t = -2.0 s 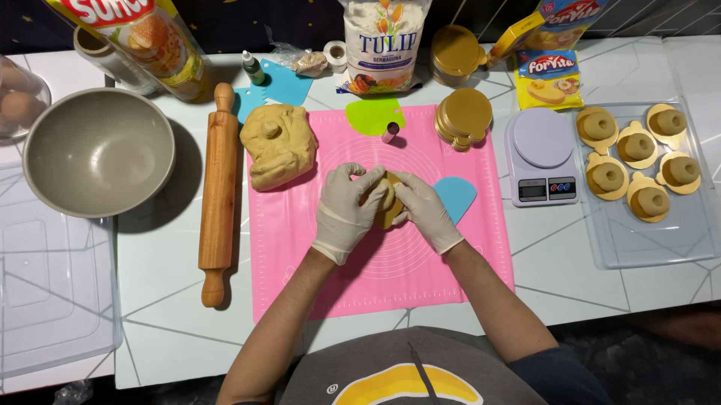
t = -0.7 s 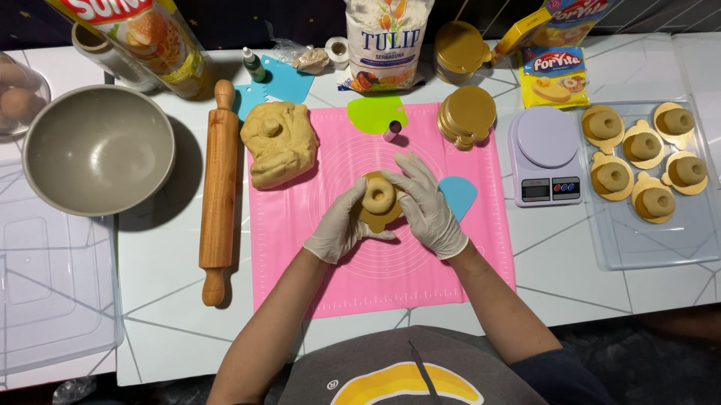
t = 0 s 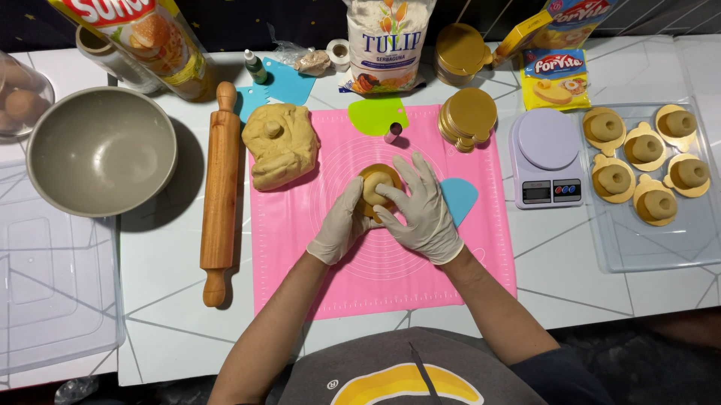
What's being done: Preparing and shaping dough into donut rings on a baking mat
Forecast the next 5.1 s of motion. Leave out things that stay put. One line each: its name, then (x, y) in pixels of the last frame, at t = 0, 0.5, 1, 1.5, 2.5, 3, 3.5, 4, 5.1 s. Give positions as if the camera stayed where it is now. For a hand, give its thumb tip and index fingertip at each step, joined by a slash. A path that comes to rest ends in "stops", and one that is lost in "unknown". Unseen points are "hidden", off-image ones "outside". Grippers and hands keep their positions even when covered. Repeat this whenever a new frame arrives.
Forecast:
dough ring on gold board: (379, 190) (380, 191) (378, 192) (374, 195) (379, 207) (384, 193) (384, 193) (362, 188) (373, 209)
left hand: (361, 174)/(383, 176) (366, 177)/(387, 178) (361, 176)/(381, 176) (360, 176)/(377, 173) (368, 183)/(379, 185) (368, 184)/(391, 181) (362, 183)/(383, 180) (347, 174)/(369, 167) (363, 179)/(383, 189)
right hand: (373, 205)/(376, 184) (364, 215)/(374, 187) (376, 205)/(377, 184) (389, 208)/(381, 169) (396, 201)/(378, 176) (368, 212)/(393, 163) (374, 211)/(397, 163) (369, 218)/(378, 169) (379, 215)/(378, 185)

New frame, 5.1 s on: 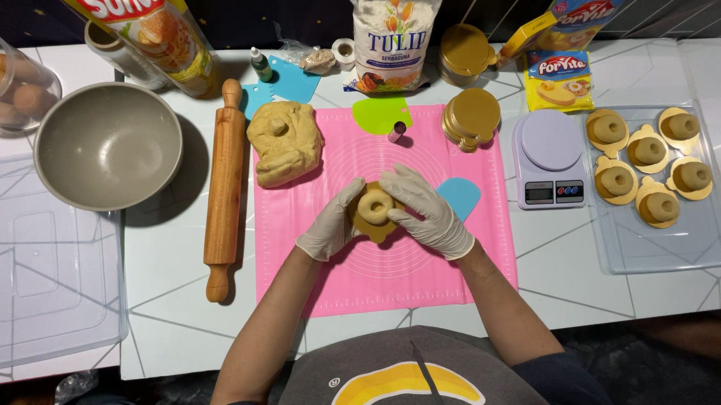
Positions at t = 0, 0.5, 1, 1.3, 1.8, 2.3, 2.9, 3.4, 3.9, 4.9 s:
dough ring on gold board: (375, 208) (376, 203) (373, 194) (369, 194) (372, 192) (370, 193) (369, 187) (387, 192) (386, 190) (381, 204)
left hand: (365, 178)/(385, 188) (371, 182)/(383, 185) (368, 183)/(380, 184) (373, 177)/(376, 179) (346, 170)/(375, 175) (346, 174)/(373, 178) (346, 171)/(370, 165) (365, 174)/(375, 173) (368, 171)/(381, 174) (368, 178)/(383, 182)
right hand: (381, 214)/(380, 185) (382, 212)/(375, 177) (372, 219)/(374, 176) (376, 213)/(377, 172) (376, 215)/(374, 178) (376, 214)/(370, 184) (402, 193)/(409, 165) (413, 180)/(415, 164) (383, 206)/(393, 168) (374, 226)/(387, 171)

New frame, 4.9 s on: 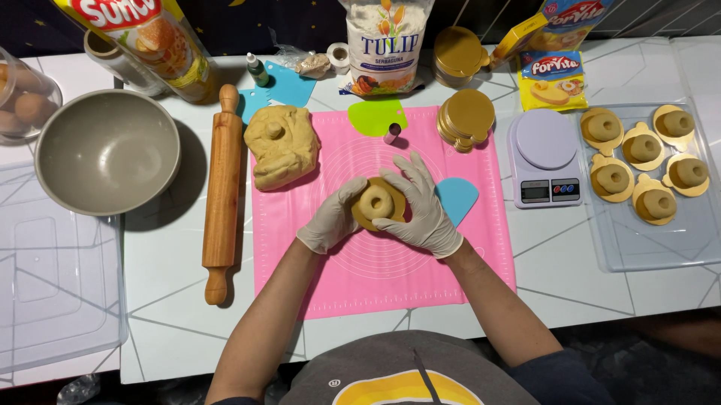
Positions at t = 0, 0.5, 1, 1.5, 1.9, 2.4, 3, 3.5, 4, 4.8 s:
dough ring on gold board: (377, 204) (377, 186) (383, 195) (385, 183) (385, 186) (440, 189) outside (702, 223) (697, 222) (706, 221)
left hand: (364, 178)/(379, 182) (360, 173)/(368, 169) (365, 180)/(376, 172) (388, 200)/(370, 154) (393, 206)/(377, 162) (359, 191)/(354, 155) (308, 182)/(287, 147) (299, 176)/(287, 149) (304, 184)/(281, 147) (298, 175)/(277, 164)
right hand: (370, 225)/(382, 170) (406, 184)/(404, 161) (402, 187)/(401, 165) (410, 180)/(408, 162) (409, 182)/(408, 164) (460, 192)/(458, 182) outside (719, 240)/outside outside (356, 208)/(353, 193)

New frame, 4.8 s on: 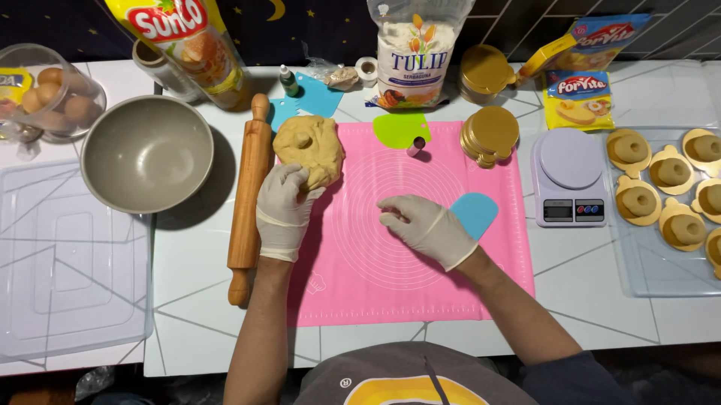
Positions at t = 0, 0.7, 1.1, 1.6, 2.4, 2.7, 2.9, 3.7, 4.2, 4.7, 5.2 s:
large lump of dough: (309, 153) (314, 154) (328, 146) (317, 152) (316, 149) (312, 151) (311, 151) (311, 154) (311, 164) (309, 167) (305, 173)
blue rounded dough scraper: (475, 213) (458, 219) (497, 209) (470, 212) (473, 212) (477, 213) (477, 213) (470, 213) (474, 216) (400, 199) (365, 193)
left hand: (324, 185)/(305, 173) (317, 157)/(310, 149) (330, 176)/(327, 151) (337, 184)/(316, 175) (339, 177)/(307, 145) (335, 183)/(313, 166) (337, 186)/(315, 171) (325, 190)/(316, 187) (359, 232)/(328, 201) (350, 231)/(331, 209) (344, 250)/(317, 223)
right hand: (379, 218)/(377, 204) (443, 212)/(447, 192) (445, 218)/(448, 201) (446, 227)/(480, 182) (483, 192)/(496, 175) (547, 219)/(584, 210) (551, 216)/(581, 211) (466, 234)/(471, 187) (462, 209)/(473, 207) (407, 207)/(418, 165) (374, 206)/(371, 186)

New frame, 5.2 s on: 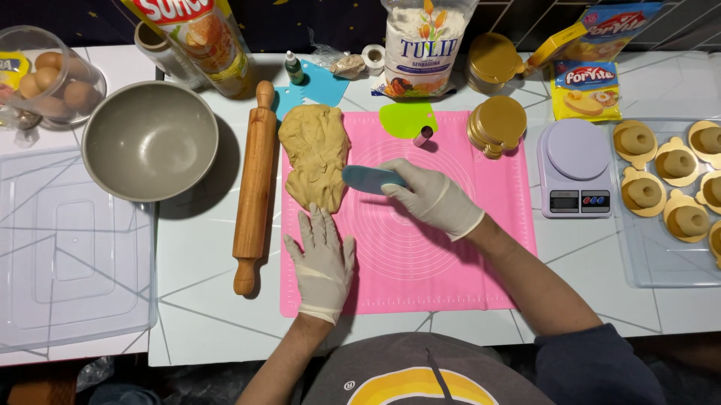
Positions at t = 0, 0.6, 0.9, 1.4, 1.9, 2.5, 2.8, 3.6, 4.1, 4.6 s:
blue rounded dough scraper: (372, 180) (316, 197) (305, 204) (360, 194) (299, 206) (355, 184) (306, 199) (359, 190) (346, 179) (343, 196)
small piece of dough: hidden hidden hidden hidden hidden hidden hidden (361, 211) (326, 206) (330, 212)
left hand: (350, 237)/(324, 210) (336, 231)/(328, 215) (328, 216)/(315, 224) (351, 217)/(318, 215) (329, 227)/(316, 234) (324, 210)/(315, 219) (323, 224)/(317, 224) (362, 210)/(347, 203) (340, 225)/(339, 209) (333, 223)/(329, 223)
right hand: (384, 192)/(381, 172) (335, 197)/(325, 183) (320, 207)/(306, 194) (375, 196)/(368, 187) (318, 209)/(293, 193) (369, 189)/(351, 167) (321, 207)/(302, 187) (371, 199)/(363, 176) (362, 184)/(353, 166) (360, 202)/(343, 187)

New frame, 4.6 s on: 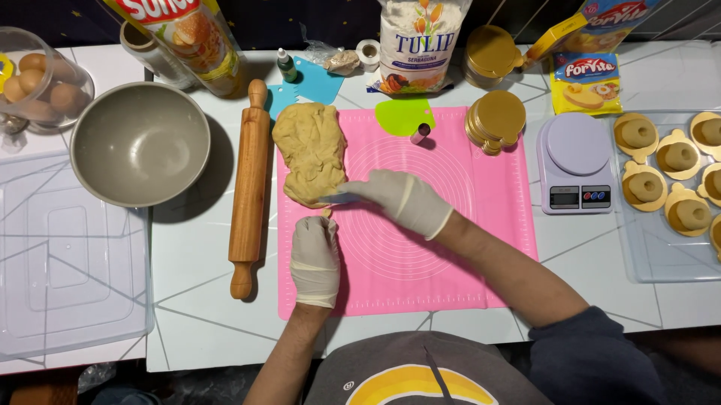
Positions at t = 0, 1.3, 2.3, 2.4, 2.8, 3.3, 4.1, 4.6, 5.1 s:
blue rounded dough scraper: (339, 198) (489, 141) (497, 144) (497, 144) (497, 144) (497, 144) (475, 147) (479, 152) (481, 159)
small piece of dough: (327, 214) (363, 209) (403, 225) (413, 218) (588, 137) (597, 140) stops
left hand: (330, 225)/(326, 225) (379, 204)/(384, 193) (409, 214)/(422, 209) (410, 211)/(429, 209) (321, 187)/(316, 166) (330, 199)/(301, 162) (323, 199)/(297, 179) (312, 197)/(301, 188) (316, 202)/(296, 182)
right hand: (357, 204)/(339, 189) (497, 149)/(527, 120) (394, 240)/(392, 208) (409, 233)/(407, 205) (575, 139)/(598, 121) (532, 150)/(537, 136) (452, 160)/(499, 114) (459, 160)/(519, 120) (472, 158)/(509, 130)

